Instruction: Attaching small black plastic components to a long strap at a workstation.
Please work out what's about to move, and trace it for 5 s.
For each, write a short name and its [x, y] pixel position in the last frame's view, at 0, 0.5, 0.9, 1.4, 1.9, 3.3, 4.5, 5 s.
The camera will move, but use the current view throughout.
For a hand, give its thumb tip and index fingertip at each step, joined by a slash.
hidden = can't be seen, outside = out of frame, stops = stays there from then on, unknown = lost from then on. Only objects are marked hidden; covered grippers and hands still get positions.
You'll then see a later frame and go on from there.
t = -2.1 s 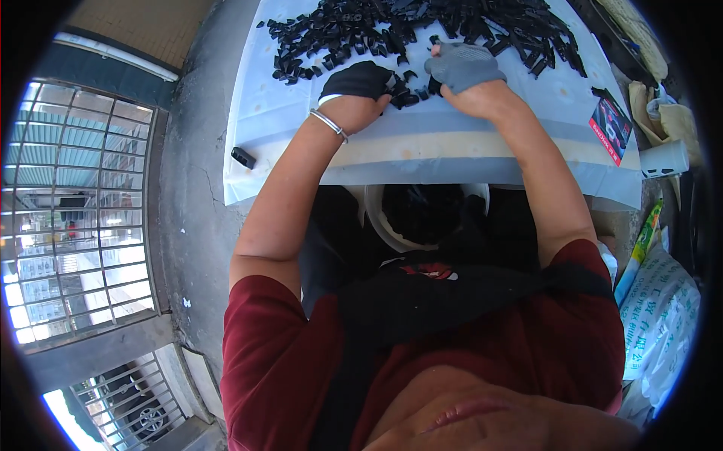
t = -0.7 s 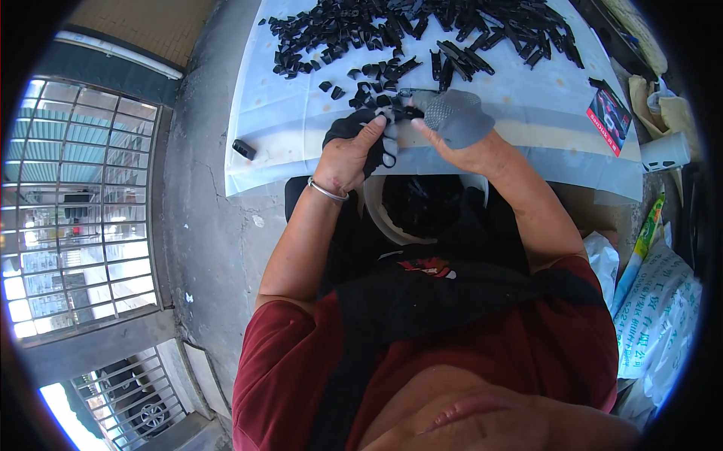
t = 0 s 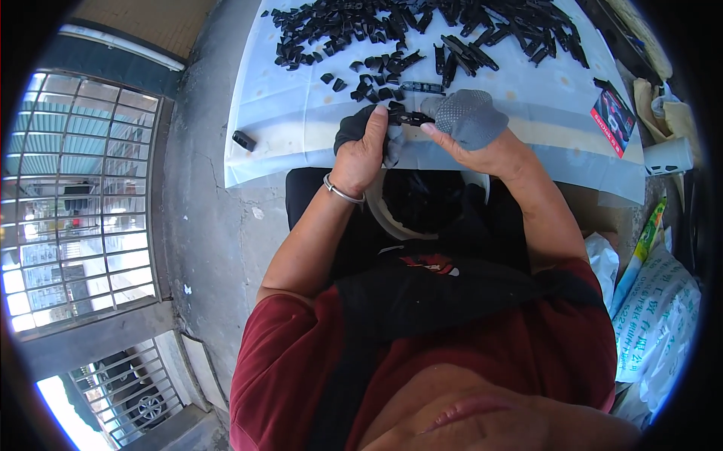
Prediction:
long black plastic piece: [421, 87] [421, 87] [416, 85] [417, 94] [419, 104] [412, 127] hidden hidden
long black plastic piece: hidden hidden hidden hidden hidden [423, 91] [416, 110] [407, 115]
small black plastic clip: [393, 116] [403, 128] hidden hidden hidden hidden hidden hidden
bunch of long black plastic pieces: hidden hidden [467, 52] [458, 54] [434, 69] [434, 69] hidden hidden
left hand: [380, 107]/[397, 127] [393, 116]/[398, 137] [389, 111]/[380, 107] [379, 110]/[386, 98] [391, 123]/[390, 116] [382, 113]/[397, 132] [376, 99]/[373, 96] [397, 133]/[398, 114]
right hand: [426, 129]/[432, 113] [416, 144]/[420, 128] [423, 102]/[428, 89] [468, 56]/[473, 43] [431, 104]/[430, 85] [425, 138]/[425, 116] [437, 104]/[424, 92] [416, 124]/[412, 102]

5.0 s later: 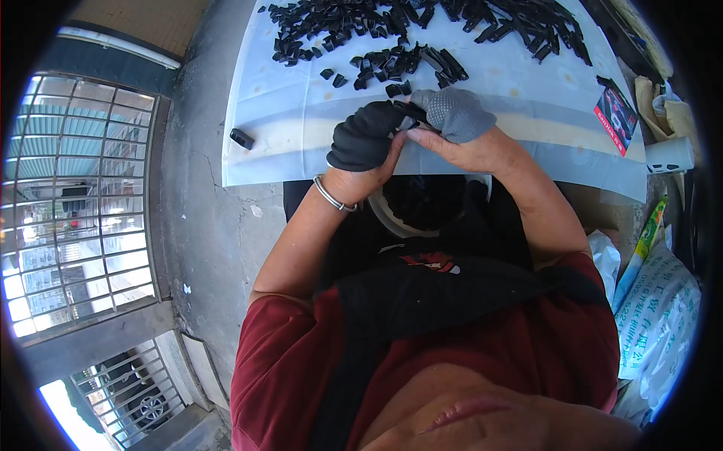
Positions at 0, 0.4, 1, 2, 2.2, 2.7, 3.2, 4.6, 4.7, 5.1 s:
long black plastic piece: [411, 112] [413, 120] [413, 130] hidden hidden hidden hidden hidden hidden hidden
long black plastic piece: [443, 81] [443, 81] [443, 81] [425, 94] [411, 109] [433, 98] [438, 90] [409, 106] [420, 104] [412, 119]
small black plastic clip: hidden hidden hidden [378, 96] [391, 111] [380, 110] [375, 101] [392, 106] [391, 107] [400, 113]
left hand: [400, 130]/[401, 110] [394, 113]/[411, 127] [391, 111]/[402, 131] [376, 94]/[376, 81] [393, 108]/[392, 109] [367, 109]/[366, 101] [369, 100]/[357, 93] [381, 100]/[403, 111] [377, 98]/[397, 122] [388, 105]/[396, 129]
right hand: [420, 121]/[416, 98] [410, 132]/[407, 105] [423, 144]/[426, 124] [443, 112]/[435, 93] [420, 126]/[411, 101] [444, 105]/[437, 87] [447, 98]/[433, 83] [417, 119]/[414, 97] [429, 116]/[426, 94] [423, 135]/[424, 115]

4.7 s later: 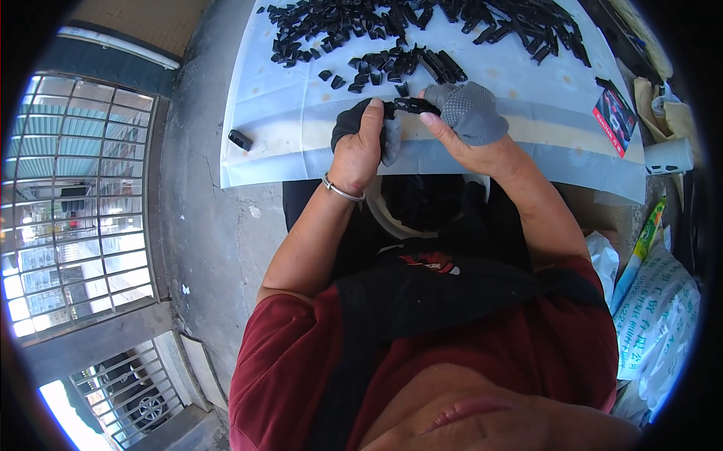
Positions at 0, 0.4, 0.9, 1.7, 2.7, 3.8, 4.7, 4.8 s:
long black plastic piece: [416, 106] [408, 121] hidden hidden hidden hidden hidden hidden
long black plastic piece: hidden hidden hidden hidden [430, 82] [412, 82] [409, 117] [407, 119]
small black plastic clip: hidden hidden [405, 89] [386, 106] [384, 123] hidden hidden hidden
small black plastic clip: hidden hidden hidden hidden hidden [363, 98] [387, 117] [388, 117]
left hand: [374, 100]/[394, 124] [384, 107]/[392, 131] [406, 98]/[393, 94] [382, 105]/[373, 88] [370, 113]/[390, 130] [359, 93]/[350, 87] [367, 103]/[390, 126] [374, 109]/[390, 127]
right hand: [426, 118]/[422, 96] [419, 136]/[421, 117] [461, 71]/[444, 53] [442, 77]/[435, 62] [412, 135]/[416, 112] [419, 107]/[418, 85] [417, 124]/[420, 110] [419, 129]/[421, 114]

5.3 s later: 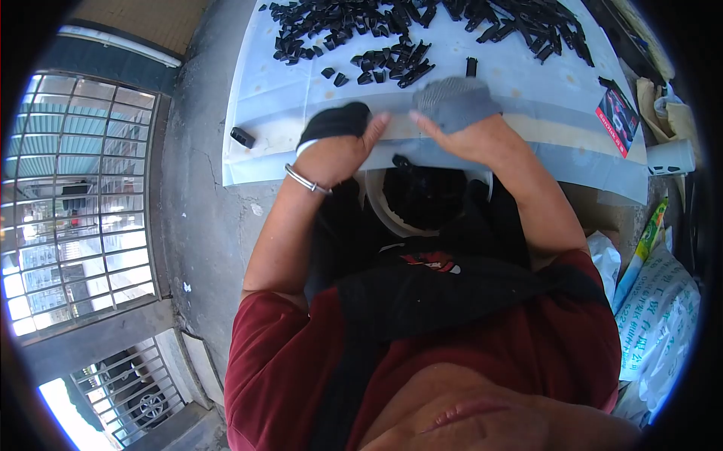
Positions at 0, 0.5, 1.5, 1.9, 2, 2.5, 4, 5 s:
long black plastic piece: [416, 74] [404, 85] [409, 127] hidden hidden hidden hidden hidden
long black plastic piece: [471, 69] [471, 69] [471, 69] [469, 82] [469, 84] [421, 113] [413, 122] hidden
small black plastic clip: hidden [377, 95] [402, 122] hidden hidden hidden hidden hidden
left hand: [377, 111]/[366, 118] [374, 93]/[364, 84] [394, 107]/[397, 136] [378, 100]/[361, 103] [375, 74]/[364, 74] [400, 121]/[393, 95] [390, 107]/[395, 135] [381, 89]/[382, 78]
right hand: [418, 118]/[420, 101] [425, 91]/[415, 72] [415, 137]/[418, 120] [468, 85]/[458, 73] [481, 69]/[466, 54] [426, 118]/[419, 93] [426, 139]/[427, 114] [433, 78]/[435, 63]

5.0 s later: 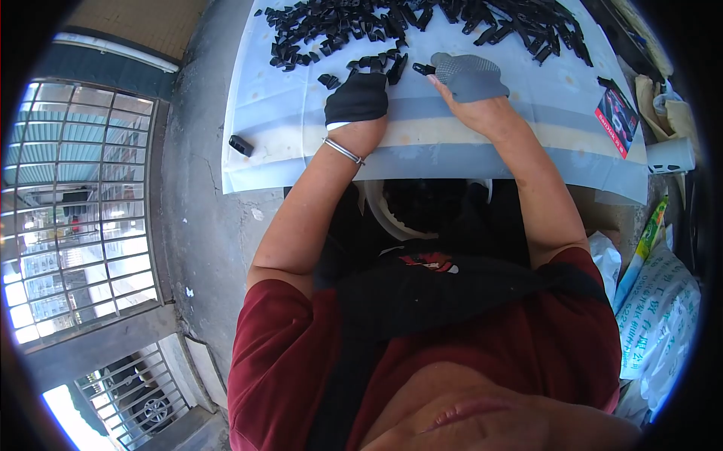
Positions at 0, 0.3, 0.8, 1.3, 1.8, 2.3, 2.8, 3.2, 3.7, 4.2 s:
long black plastic piece: [426, 70] [409, 117] [404, 110] [409, 121] [404, 129] hidden hidden hidden hidden hidden
small black plastic clip: hidden hidden hidden hidden hidden hidden hidden hidden [378, 114] [396, 118]
bunch of long black plastic pieces: hidden hidden hidden hidden hidden [507, 21] [507, 21] [500, 27] [451, 48] [464, 54]
left hand: [380, 95]/[380, 83] [388, 118]/[391, 101] [376, 109]/[395, 122] [378, 108]/[392, 131] [386, 110]/[388, 134] [371, 108]/[356, 97] [360, 88]/[357, 76] [359, 99]/[351, 87] [378, 116]/[369, 105] [392, 128]/[399, 124]
right hand: [432, 82]/[433, 67] [414, 124]/[409, 102] [408, 133]/[410, 107] [420, 132]/[429, 118] [413, 142]/[417, 123] [429, 118]/[417, 103] [482, 40]/[486, 29] [486, 9]/[500, 6] [453, 60]/[455, 36] [405, 135]/[412, 113]

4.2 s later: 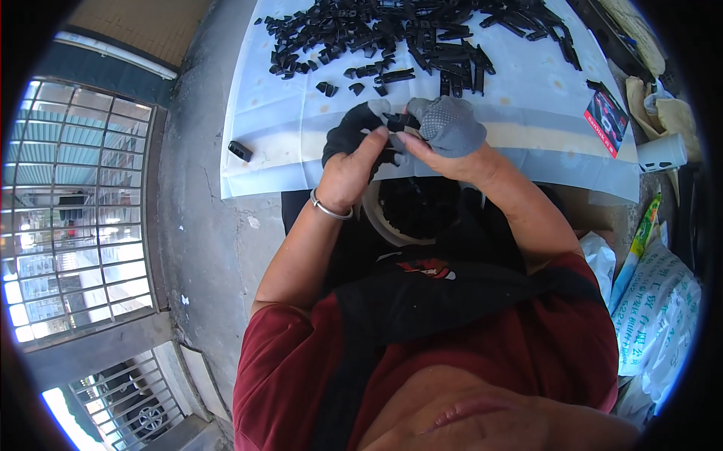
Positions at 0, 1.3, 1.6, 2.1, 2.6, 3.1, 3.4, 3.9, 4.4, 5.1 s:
long black plastic piece: [404, 121] [399, 143] [401, 137] [386, 144] hidden hidden hidden hidden hidden hidden
long black plastic piece: [395, 77] [395, 77] [395, 77] [395, 77] [391, 84] [429, 107] [437, 140] hidden hidden hidden
bunch of small black plastic clips: hidden hidden hidden [335, 43] [355, 52] [363, 75] [372, 74] hidden hidden hidden
left hand: [387, 133]/[394, 129] [384, 123]/[389, 148] [387, 123]/[393, 152] [365, 101]/[363, 115] [343, 52]/[341, 42] [347, 62]/[345, 54] [356, 78]/[358, 67] [384, 66]/[384, 53] [371, 56]/[367, 46] [387, 87]/[387, 79]
right hand: [400, 139]/[406, 119] [399, 156]/[400, 137] [402, 147]/[402, 130] [402, 152]/[404, 137] [415, 90]/[411, 76] [443, 111]/[448, 98] [439, 122]/[442, 116] [462, 83]/[467, 70] [450, 95]/[452, 76] [446, 108]/[443, 85]

